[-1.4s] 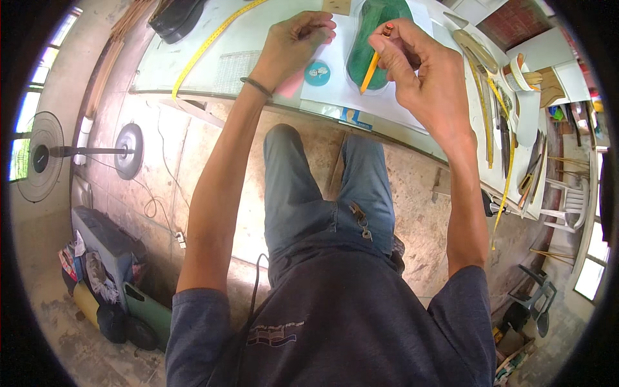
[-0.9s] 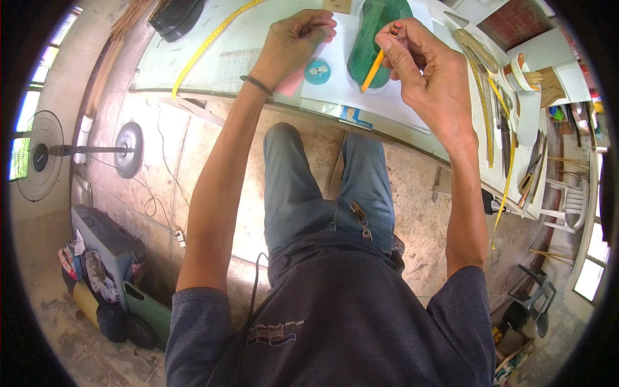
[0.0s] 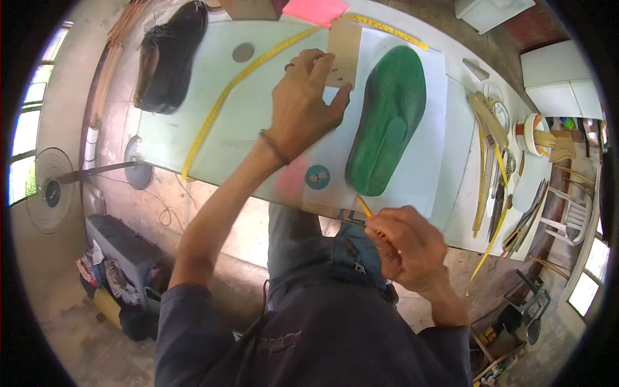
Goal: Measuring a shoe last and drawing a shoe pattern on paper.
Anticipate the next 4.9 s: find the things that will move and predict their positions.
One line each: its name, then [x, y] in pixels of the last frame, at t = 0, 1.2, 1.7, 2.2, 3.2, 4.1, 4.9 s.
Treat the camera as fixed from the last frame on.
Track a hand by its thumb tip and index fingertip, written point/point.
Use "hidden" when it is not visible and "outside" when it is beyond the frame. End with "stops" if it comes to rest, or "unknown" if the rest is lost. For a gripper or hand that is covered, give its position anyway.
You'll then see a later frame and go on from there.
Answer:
left hand: [344, 87]/[336, 58] [400, 64]/[386, 52] [395, 63]/[382, 51] [396, 61]/[385, 52] [400, 63]/[390, 56] [336, 125]/[353, 88] [342, 111]/[356, 90]
right hand: [371, 229]/[373, 220] [372, 224]/[375, 211] [373, 225]/[376, 210] [369, 218]/[372, 205] [371, 214]/[372, 199] stops

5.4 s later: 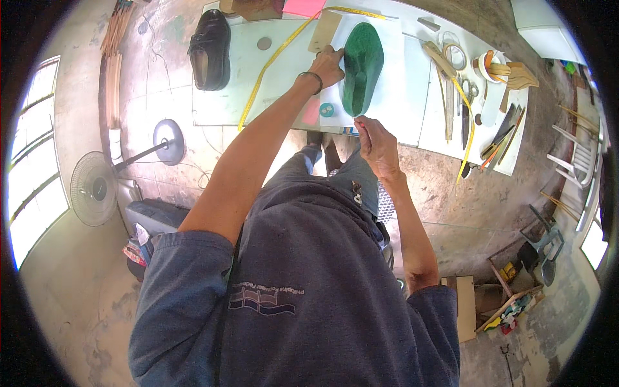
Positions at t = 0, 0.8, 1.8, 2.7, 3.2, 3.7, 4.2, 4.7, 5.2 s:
yellow pencil: hidden hidden [398, 181] [434, 134] [435, 132] [434, 129] stops
left hand: [336, 68]/[344, 51] [319, 89]/[326, 68] outside [305, 98]/[306, 78] [305, 101]/[306, 81] stops
right hand: [359, 127]/[360, 119] [360, 125]/[361, 117] [394, 176]/[396, 178] [426, 119]/[431, 123] stops

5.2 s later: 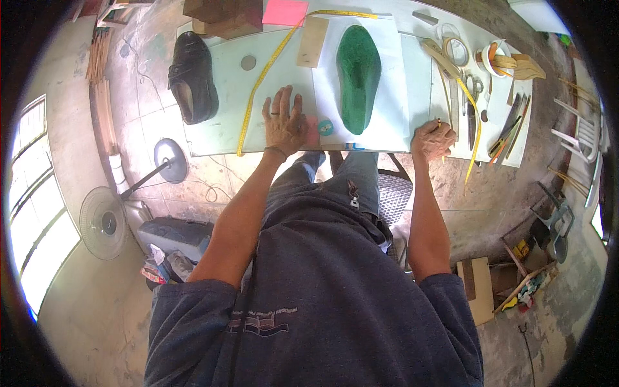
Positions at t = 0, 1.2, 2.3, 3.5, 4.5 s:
yellow pencil: [439, 129] [442, 104] stops
white marker pen: hidden hidden hidden [384, 160] [405, 94]
left hand: [302, 118]/[301, 96] [301, 190]/[305, 182] [297, 181]/[302, 180] [363, 189]/[361, 186] [365, 122]/[361, 64]
right hand: [433, 120]/[438, 125] [367, 223]/[364, 210] [397, 225]/[402, 211] [372, 172]/[364, 173] [408, 92]/[401, 93]

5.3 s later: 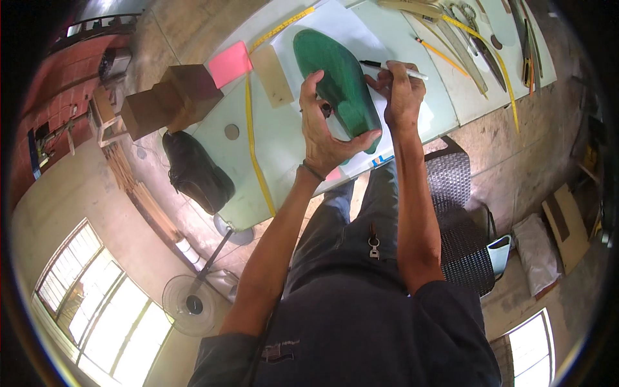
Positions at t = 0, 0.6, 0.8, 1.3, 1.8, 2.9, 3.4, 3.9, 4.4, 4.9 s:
white marker pen: [394, 70] [393, 71] [392, 71] [392, 71] [393, 72] [395, 82] [394, 81] [396, 82] [394, 82] [465, 77]
left hand: [377, 133]/[322, 74] [376, 135]/[326, 81] [377, 134]/[329, 86] [377, 134]/[331, 94] [378, 135]/[333, 95] [377, 136]/[328, 81] [377, 134]/[332, 93] [377, 136]/[332, 93] [375, 136]/[329, 89] [379, 132]/[314, 95]
right hand: [393, 63]/[388, 67] [394, 63]/[388, 68] [394, 63]/[388, 68] [393, 63]/[387, 67] [394, 65]/[388, 69] [396, 72]/[392, 79] [394, 72]/[390, 77] [398, 74]/[393, 78] [395, 74]/[391, 79] [463, 74]/[458, 68]

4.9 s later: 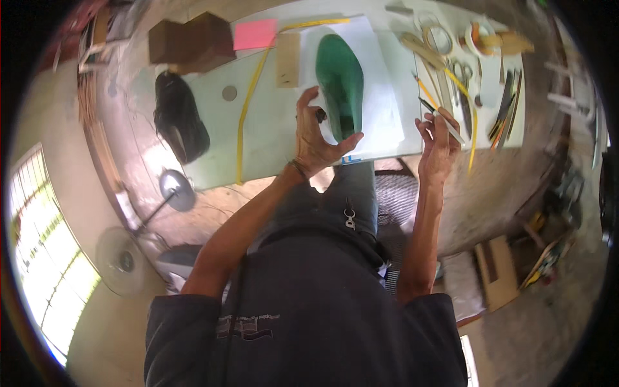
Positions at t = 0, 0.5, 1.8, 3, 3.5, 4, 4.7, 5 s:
white marker pen: [441, 120] [319, 38] [305, 46] [301, 46] [302, 48] [300, 57] stops
black marker cap: [320, 115] [335, 115] [341, 109] stops
left hand: [357, 138]/[319, 90] [359, 114]/[328, 112] [366, 116]/[335, 110] stops
right hand: [441, 117]/[439, 111] [313, 44]/[314, 44] [302, 57]/[312, 45] [296, 58]/[312, 48] [297, 60]/[314, 50] [299, 67]/[311, 56] stops

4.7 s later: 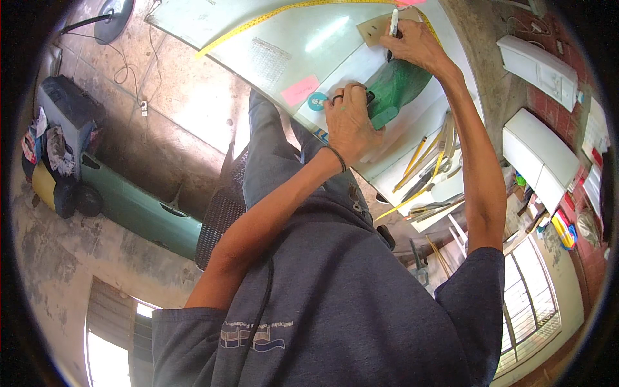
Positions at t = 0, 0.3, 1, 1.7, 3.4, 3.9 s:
white marker pen: [393, 35] [395, 33] [433, 31] [487, 241] [331, 203] [329, 197]
black marker cap: [369, 97] [370, 97] [370, 95] [400, 151] hidden hidden
left hand: [375, 122]/[365, 93] [376, 122]/[365, 94] [378, 120]/[366, 93] [416, 162]/[395, 159] [329, 187]/[327, 178] [323, 197]/[321, 186]
right hand: [386, 39]/[399, 45] [386, 37]/[396, 42] [422, 26]/[428, 32] [490, 237]/[484, 223] [329, 212]/[329, 213] [323, 207]/[326, 202]

